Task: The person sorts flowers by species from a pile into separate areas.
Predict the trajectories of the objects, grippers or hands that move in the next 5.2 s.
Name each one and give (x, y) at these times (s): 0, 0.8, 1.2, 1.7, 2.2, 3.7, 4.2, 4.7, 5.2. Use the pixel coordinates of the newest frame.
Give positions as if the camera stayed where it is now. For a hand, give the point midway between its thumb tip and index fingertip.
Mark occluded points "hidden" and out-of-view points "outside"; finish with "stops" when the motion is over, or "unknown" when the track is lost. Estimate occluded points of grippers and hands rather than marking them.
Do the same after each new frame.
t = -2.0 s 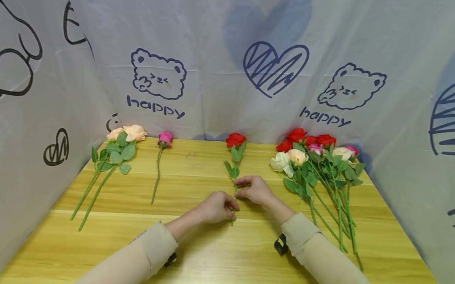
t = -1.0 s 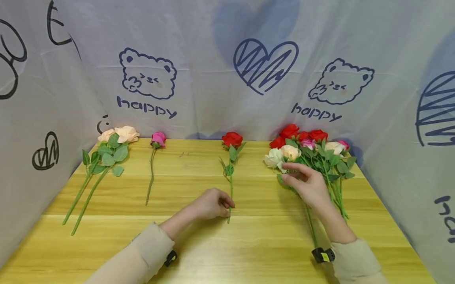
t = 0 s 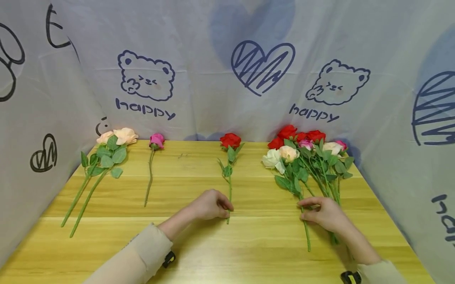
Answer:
peach rose: (298, 189) (298, 176) (282, 153) (246, 137) (232, 141) (179, 139) (140, 146) (112, 157) (109, 163)
left hand: (229, 210) (230, 190) (228, 176) (235, 177) (233, 181) (181, 181) (143, 184) (113, 189) (108, 197)
right hand: (293, 206) (294, 194) (277, 174) (245, 161) (234, 162) (283, 166) (318, 178) (319, 186) (320, 188)

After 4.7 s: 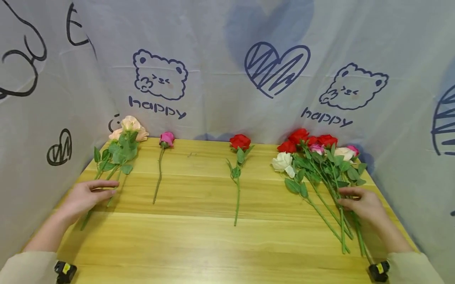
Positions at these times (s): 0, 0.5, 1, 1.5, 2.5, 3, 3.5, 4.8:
long-stemmed red rose: (338, 183) (338, 183) (340, 185) (345, 177) (311, 145) (281, 147) (263, 153) (247, 157)
left hand: (123, 185) (119, 193) (117, 192) (115, 192) (195, 159) (237, 176) (249, 191) (241, 194)
right hand: (330, 192) (330, 193) (332, 192) (335, 187) (299, 161) (273, 163) (257, 165) (268, 168)

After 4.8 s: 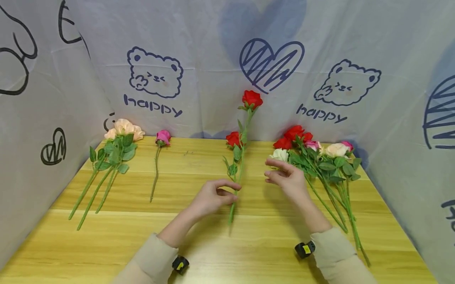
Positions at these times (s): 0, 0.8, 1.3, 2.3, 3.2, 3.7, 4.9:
long-stemmed red rose: (242, 154) (227, 167) (225, 170) stops
white rose: (283, 158) (283, 158) (283, 158) (295, 195) (293, 171) (274, 152) (244, 147)
left hand: (237, 191) (220, 204) (219, 208) (218, 207) (217, 188) (233, 179) (239, 183)
right hand: (264, 165) (303, 188) (304, 199) (304, 205) (294, 185) (268, 167) (241, 162)

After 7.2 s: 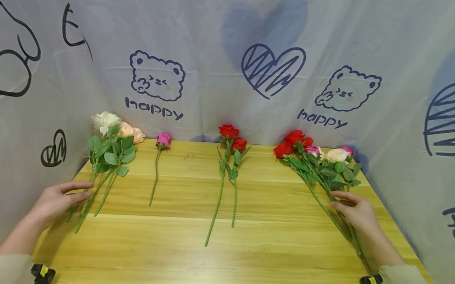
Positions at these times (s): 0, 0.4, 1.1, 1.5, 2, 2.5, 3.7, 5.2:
pink rose with leaves: (321, 174) (321, 174) (321, 174) (325, 174) (324, 163) (304, 150) (263, 148) (238, 145)
left hand: (101, 186) (99, 194) (98, 194) (97, 193) (122, 168) (181, 160) (249, 190) (231, 186)
right hand: (323, 194) (325, 197) (320, 201) (321, 198) (315, 185) (291, 172) (253, 168) (266, 169)

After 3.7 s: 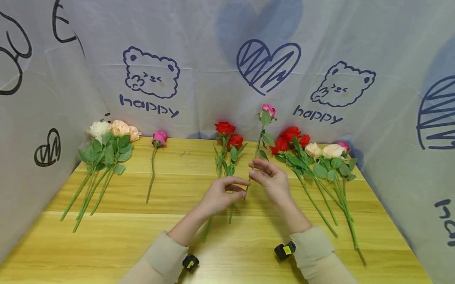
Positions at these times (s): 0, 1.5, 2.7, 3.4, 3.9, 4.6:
pink rose with leaves: (259, 144) (234, 142) (164, 160) stops
left hand: (245, 187) (227, 183) (161, 190) stops
right hand: (249, 165) (262, 166) (313, 179) stops

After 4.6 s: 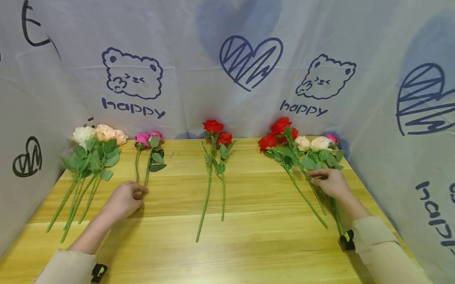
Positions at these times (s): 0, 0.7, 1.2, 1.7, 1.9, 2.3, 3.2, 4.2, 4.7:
large red rose: (296, 157) (300, 138) (265, 129) (239, 135) (236, 137) (230, 141) (220, 161) (221, 162) (232, 166)
red rose with thin stem: (289, 173) (289, 173) (289, 173) (289, 173) (289, 173) (289, 173) (289, 173) (285, 174) (277, 162)
left hand: (149, 194) (174, 159) (234, 174) (234, 182) (232, 182) (224, 183) (216, 197) (216, 197) (220, 183)
right hand: (303, 174) (296, 158) (258, 155) (233, 158) (231, 158) (244, 158) (290, 176) (287, 181) (282, 169)

